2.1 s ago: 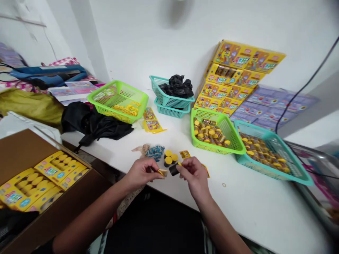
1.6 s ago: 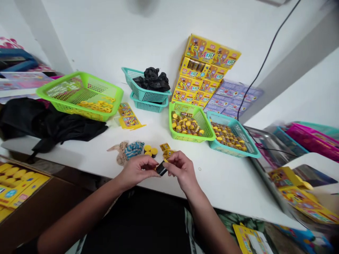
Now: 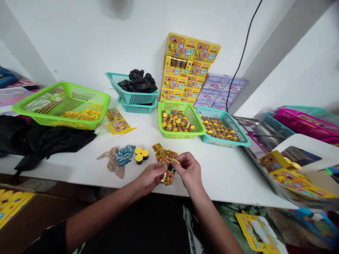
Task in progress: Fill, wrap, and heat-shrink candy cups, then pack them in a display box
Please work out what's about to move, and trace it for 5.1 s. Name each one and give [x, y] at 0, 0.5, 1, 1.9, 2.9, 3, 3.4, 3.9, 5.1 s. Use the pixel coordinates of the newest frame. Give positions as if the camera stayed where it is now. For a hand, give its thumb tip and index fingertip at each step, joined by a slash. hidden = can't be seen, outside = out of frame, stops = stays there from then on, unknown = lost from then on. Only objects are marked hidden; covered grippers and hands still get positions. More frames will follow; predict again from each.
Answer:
dark candy cup with yellow lid: [172, 166] [171, 168] [169, 168] [168, 171] [172, 167] [172, 167] [174, 164] [172, 167] [174, 167]
yellow printed shrink sleeve: [168, 176] [168, 175] [166, 175] [164, 173] [171, 163] [172, 163] [173, 161] [172, 164] [173, 164]
left hand: [169, 166]/[169, 171] [169, 165]/[170, 169] [168, 171]/[171, 171] [172, 164]/[171, 168] [169, 156]/[173, 159] [171, 157]/[174, 160] [171, 158]/[174, 159] [172, 159]/[175, 163] [174, 160]/[175, 165]
right hand: [172, 159]/[178, 161] [169, 165]/[175, 167] [171, 166]/[172, 165] [168, 175]/[172, 171] [173, 169]/[172, 160] [175, 167]/[172, 160] [175, 167]/[176, 159] [174, 169]/[171, 164] [177, 169]/[173, 167]

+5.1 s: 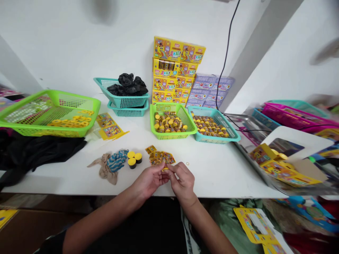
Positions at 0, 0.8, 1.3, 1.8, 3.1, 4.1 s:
dark candy cup with yellow lid: [166, 168] [172, 125] [161, 108] hidden hidden hidden
yellow printed shrink sleeve: [166, 165] [172, 126] [160, 108] hidden hidden hidden
yellow printed shrink sleeve: hidden hidden hidden hidden [162, 167] [144, 175]
right hand: [169, 170]/[166, 168] [167, 129]/[168, 121] [159, 105]/[162, 107] [169, 157]/[171, 158] [176, 159]/[174, 160] [158, 158]/[159, 160]

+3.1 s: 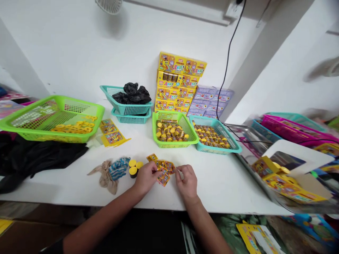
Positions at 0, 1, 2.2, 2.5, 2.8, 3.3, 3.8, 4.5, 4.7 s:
dark candy cup with yellow lid: [139, 166] [139, 166] [151, 178] [154, 176] [156, 176] [159, 173] [162, 174] [164, 176] [160, 179]
yellow printed shrink sleeve: [163, 177] [146, 186] [145, 182] [149, 181] [152, 187] [155, 185] stops
left hand: [161, 171]/[156, 172] [145, 185]/[140, 194] [151, 189]/[149, 186] [153, 185]/[151, 184] [154, 181]/[158, 180] [157, 177]/[161, 179] [156, 171]/[166, 181] [160, 178]/[164, 184] [158, 174]/[164, 177]
right hand: [177, 169]/[175, 170] [160, 168]/[160, 170] [149, 176]/[152, 171] [151, 175]/[157, 171] [153, 172]/[159, 170] [156, 170]/[161, 169] [161, 169]/[166, 170] [165, 173]/[167, 171] [160, 179]/[160, 174]

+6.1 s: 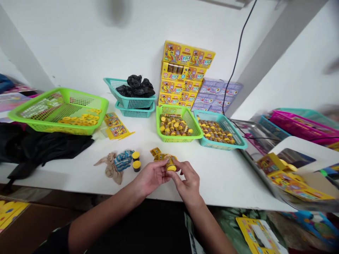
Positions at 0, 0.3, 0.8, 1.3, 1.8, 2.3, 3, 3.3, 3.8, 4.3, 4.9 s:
dark candy cup with yellow lid: [171, 167] [172, 167] [171, 167] [172, 166] [170, 167] [174, 125] hidden hidden hidden hidden hidden
yellow printed shrink sleeve: [170, 162] [171, 163] [171, 164] [172, 163] [170, 165] [174, 125] hidden hidden hidden hidden hidden
yellow printed shrink sleeve: hidden hidden hidden hidden hidden hidden hidden [165, 167] [165, 164] [143, 156] [124, 164]
left hand: [167, 160]/[173, 161] [168, 159]/[172, 160] [170, 161]/[173, 165] [170, 161]/[173, 162] [170, 162]/[168, 162] [165, 158]/[170, 165] [166, 174]/[160, 176] [164, 168]/[161, 168] [165, 164]/[161, 167] [141, 157]/[139, 162] [122, 163]/[121, 166]
right hand: [171, 171]/[173, 161] [172, 169]/[172, 160] [173, 170]/[170, 163] [173, 170]/[173, 162] [169, 171]/[170, 157] [173, 122]/[177, 122] [170, 150]/[173, 153] [169, 165]/[172, 167] [169, 164]/[170, 167] [170, 162]/[171, 161] [137, 166]/[142, 164]

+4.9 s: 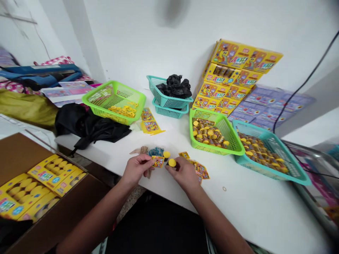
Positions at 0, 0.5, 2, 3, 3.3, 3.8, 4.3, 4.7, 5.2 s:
dark candy cup with yellow lid: [172, 164] [189, 176] [202, 179] [204, 180] [208, 181] [211, 179] [208, 177] stops
yellow printed shrink sleeve: [158, 162] [180, 179] [199, 186] [197, 184] [200, 185] [206, 177] [207, 173] stops
left hand: [157, 160]/[153, 162] [183, 181]/[175, 177] [206, 184]/[202, 180] [202, 176]/[201, 172] [206, 176]/[205, 172] [207, 172]/[205, 170] [205, 167]/[209, 169] [204, 168]/[206, 168] [204, 169]/[208, 172]
right hand: [167, 166]/[171, 165] [190, 176]/[189, 174] [205, 177]/[204, 175] [205, 179]/[204, 176] [202, 181]/[203, 175] [207, 182]/[211, 172] [206, 182]/[212, 171] [209, 181]/[209, 170] [209, 181]/[212, 171]

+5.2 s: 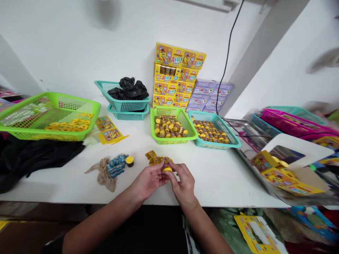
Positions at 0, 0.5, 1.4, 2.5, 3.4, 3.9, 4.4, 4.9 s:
dark candy cup with yellow lid: [167, 168] [167, 169] [166, 167] [175, 113] hidden hidden hidden hidden
yellow printed shrink sleeve: [167, 164] [167, 165] [166, 164] [175, 113] hidden hidden hidden hidden
yellow printed shrink sleeve: hidden hidden hidden hidden [164, 171] [159, 170] [153, 171] [126, 175]
left hand: [165, 162]/[168, 164] [167, 164]/[169, 167] [165, 159]/[169, 165] [162, 160]/[167, 169] [161, 170]/[157, 171] [160, 169]/[154, 172] [150, 167]/[149, 173] [125, 174]/[122, 182]
right hand: [169, 171]/[169, 162] [171, 172]/[168, 167] [169, 168]/[166, 164] [176, 114]/[177, 111] [168, 171]/[170, 171] [163, 169]/[164, 162] [157, 168]/[159, 171] [137, 162]/[137, 156]

